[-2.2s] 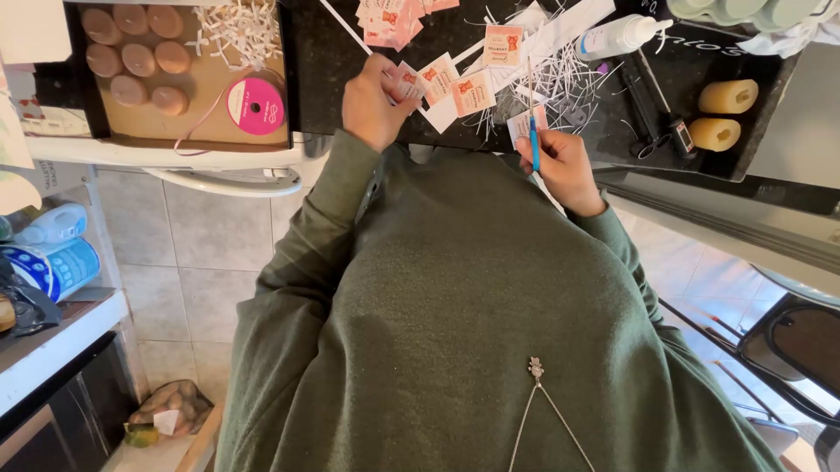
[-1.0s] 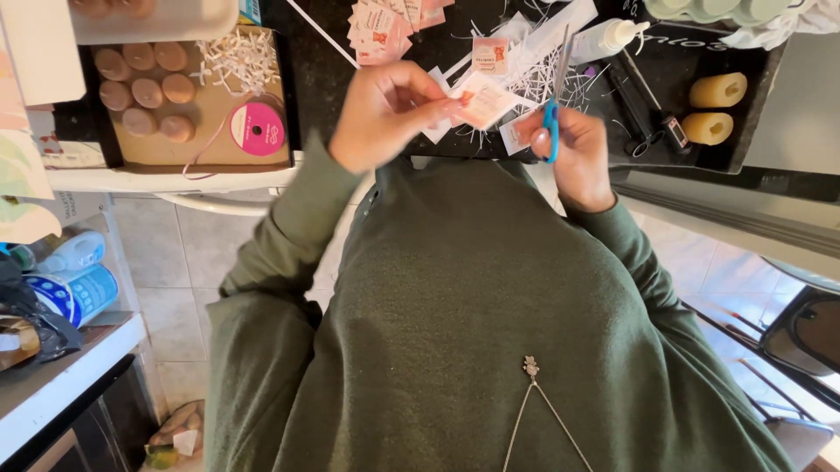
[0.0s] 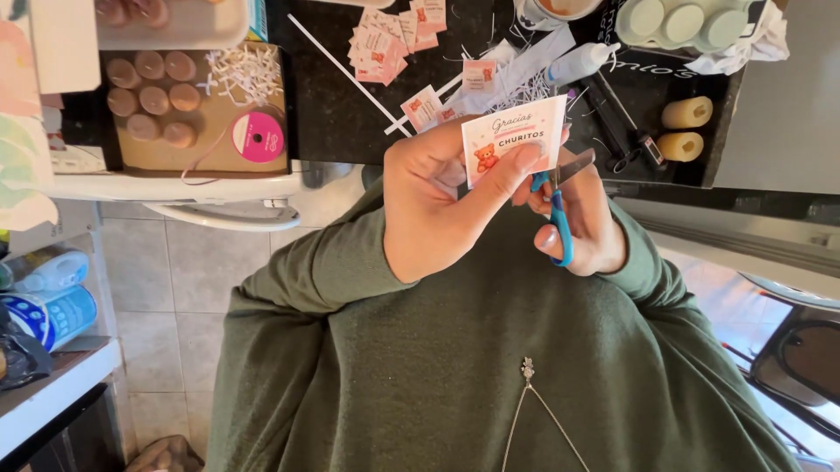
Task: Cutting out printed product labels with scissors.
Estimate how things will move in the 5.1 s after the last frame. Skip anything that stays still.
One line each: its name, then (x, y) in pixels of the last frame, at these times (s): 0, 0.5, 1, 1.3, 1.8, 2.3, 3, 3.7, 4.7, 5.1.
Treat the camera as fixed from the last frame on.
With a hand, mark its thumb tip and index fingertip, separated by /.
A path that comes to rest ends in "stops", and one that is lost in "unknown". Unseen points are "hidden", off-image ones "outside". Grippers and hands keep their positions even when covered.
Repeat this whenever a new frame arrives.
blue-handled scissors: (555, 186) (549, 186) (550, 185) (548, 182) (546, 178) (545, 175) (549, 168) (604, 98) (531, 175) (533, 176)
pink teddy bear label: (513, 140) (511, 137) (513, 135) (509, 131) (506, 129) (507, 129) (511, 134) (511, 134) (490, 122) (492, 124)
left hand: (533, 160)/(537, 158) (529, 150)/(533, 153) (530, 149)/(535, 157) (524, 145)/(519, 171) (526, 143)/(520, 167) (524, 143)/(523, 159) (526, 146)/(526, 163) (528, 161)/(487, 164) (509, 125)/(499, 157) (511, 128)/(503, 153)
right hand: (543, 235)/(521, 195) (536, 237)/(522, 200) (536, 236)/(527, 207) (533, 233)/(528, 209) (529, 224)/(529, 217) (528, 220)/(535, 217) (527, 215)/(534, 212) (559, 126)/(547, 117) (520, 220)/(506, 199) (522, 219)/(508, 199)

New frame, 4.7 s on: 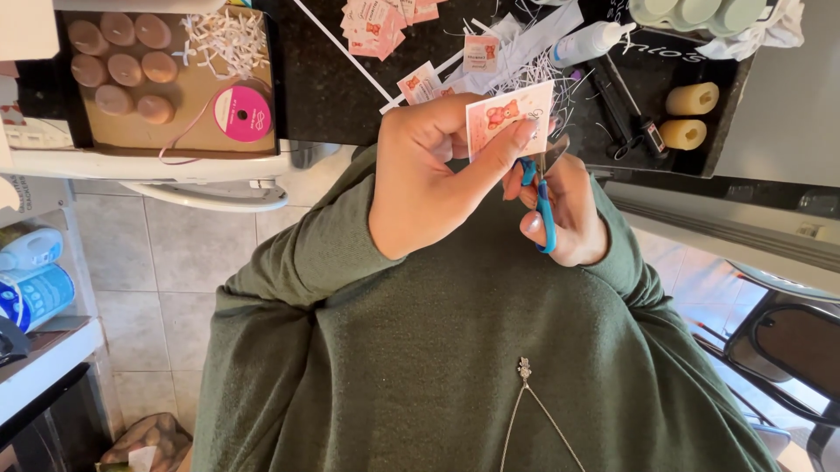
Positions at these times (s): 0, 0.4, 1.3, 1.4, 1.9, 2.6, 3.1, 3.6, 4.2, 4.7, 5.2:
blue-handled scissors: (542, 173) (544, 174) (546, 172) (546, 171) (545, 168) (546, 161) (550, 161) (559, 131) (601, 133) (544, 175) (545, 175)
pink teddy bear label: (509, 122) (511, 124) (510, 125) (510, 125) (509, 124) (510, 122) (517, 129) (528, 94) (529, 130) (515, 124) (518, 126)
left hand: (532, 127)/(517, 161) (533, 130)/(521, 155) (531, 132)/(522, 156) (532, 130)/(516, 162) (528, 131)/(509, 155) (532, 127)/(515, 150) (534, 134)/(529, 142) (549, 104)/(547, 107) (548, 138)/(524, 151) (536, 131)/(534, 140) (536, 135)/(539, 130)
right hand: (531, 223)/(513, 196) (532, 222)/(514, 195) (529, 219)/(522, 208) (528, 217)/(521, 211) (525, 214)/(525, 217) (527, 211)/(533, 214) (530, 207)/(533, 212) (551, 173)/(540, 198) (546, 155)/(549, 159) (526, 218)/(513, 199) (531, 222)/(514, 197)

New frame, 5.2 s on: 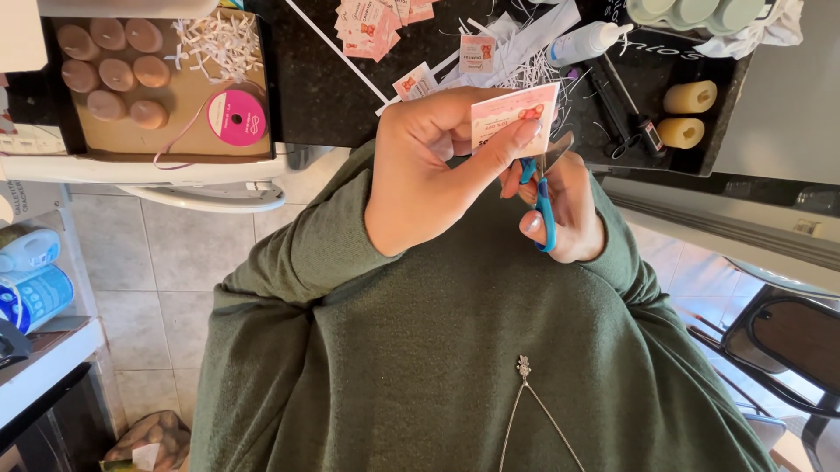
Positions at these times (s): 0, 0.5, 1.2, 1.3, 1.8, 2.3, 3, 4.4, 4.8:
blue-handled scissors: (542, 172) (543, 170) (541, 165) (541, 164) (548, 164) (546, 156) (607, 114) (544, 171) (543, 169)
left hand: (531, 131)/(534, 126) (533, 132)/(539, 119) (526, 132)/(529, 117) (527, 131)/(530, 116) (533, 143)/(543, 134) (534, 134)/(545, 128) (536, 133)/(507, 151) stops
right hand: (528, 218)/(511, 194) (526, 219)/(515, 205) (521, 212)/(520, 214) (520, 212)/(522, 213) (528, 212)/(520, 214) (523, 203)/(523, 210) (547, 138)/(554, 145) (528, 217)/(513, 195) (528, 218)/(516, 203)

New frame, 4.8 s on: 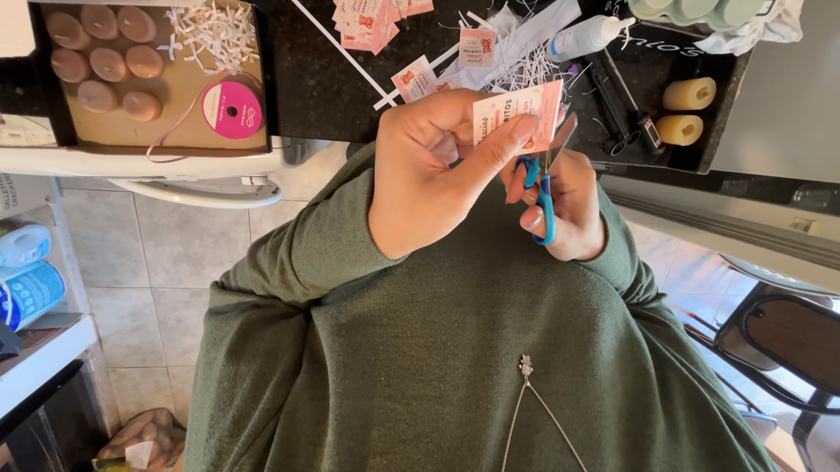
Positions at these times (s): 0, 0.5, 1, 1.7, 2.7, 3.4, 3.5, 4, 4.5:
blue-handled scissors: (545, 167) (544, 162) (546, 159) (548, 155) (562, 148) (537, 95) (538, 89) (527, 72) (598, 86)
pink teddy bear label: (516, 119) (515, 116) (515, 115) (520, 121) (541, 112) hidden hidden hidden hidden
pink teddy bear label: (453, 87) (453, 87) (453, 87) (453, 87) (453, 87) (453, 87) (453, 87) (478, 87) (530, 95)
left hand: (531, 127)/(514, 154) (525, 123)/(502, 155) (526, 124)/(499, 149) (531, 130)/(527, 126) (557, 121)/(548, 124) (408, 21)/(379, 12) (452, 80)/(429, 53) (465, 115)/(461, 82) (513, 112)/(520, 87)
right hand: (530, 216)/(517, 201) (525, 207)/(522, 207) (526, 207)/(523, 209) (528, 207)/(529, 208) (546, 189)/(533, 207) (526, 107)/(517, 138) (522, 102)/(508, 125) (509, 83)/(498, 106) (571, 119)/(533, 111)

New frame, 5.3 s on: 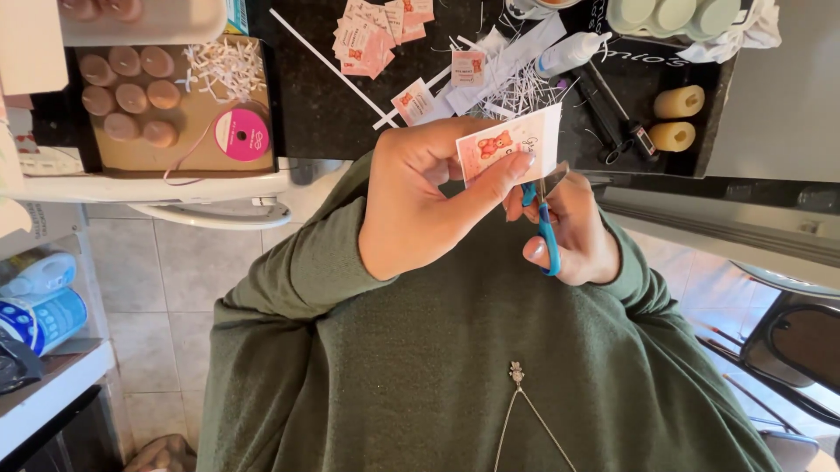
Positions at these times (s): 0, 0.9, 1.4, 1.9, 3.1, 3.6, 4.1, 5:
blue-handled scissors: (542, 197) (541, 194) (542, 191) (542, 187) (557, 111) (582, 120) (528, 183) (530, 178)
pink teddy bear label: (507, 151) (504, 148) (504, 147) (500, 149) (504, 89) (506, 124) (485, 129) (488, 135)
left hand: (526, 159)/(527, 173) (522, 158)/(528, 165) (523, 154)/(517, 183) (522, 158)/(520, 174) (525, 106)/(518, 112) (527, 141)/(525, 133) (506, 139)/(500, 146) (509, 145)/(510, 154)
right hand: (534, 250)/(517, 220) (529, 242)/(522, 226) (527, 238)/(526, 230) (522, 231)/(533, 226) (556, 132)/(538, 165) (530, 150)/(538, 153) (518, 224)/(507, 207) (517, 221)/(507, 206)

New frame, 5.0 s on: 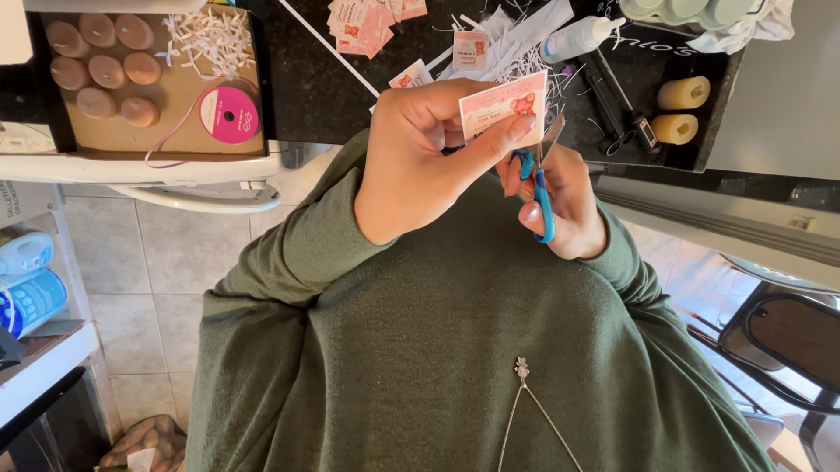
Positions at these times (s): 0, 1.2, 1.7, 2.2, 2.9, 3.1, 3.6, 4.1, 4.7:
blue-handled scissors: (539, 163) (537, 158) (539, 155) (544, 135) (583, 112) (546, 160) (538, 166) stops
left hand: (527, 125)/(526, 135) (521, 127)/(520, 130) (529, 133)/(523, 141) (537, 113)/(539, 101) (540, 128)/(539, 133) (519, 119)/(525, 100) (526, 129)/(527, 139) (525, 130)/(526, 141) (525, 131)/(525, 128)
right hand: (526, 207)/(513, 191) (516, 203)/(524, 208) (522, 203)/(528, 208) (531, 175)/(528, 203) (532, 150)/(523, 146) (536, 209)/(517, 191) (523, 214)/(513, 198) (527, 217)/(513, 197) (519, 203)/(516, 201)

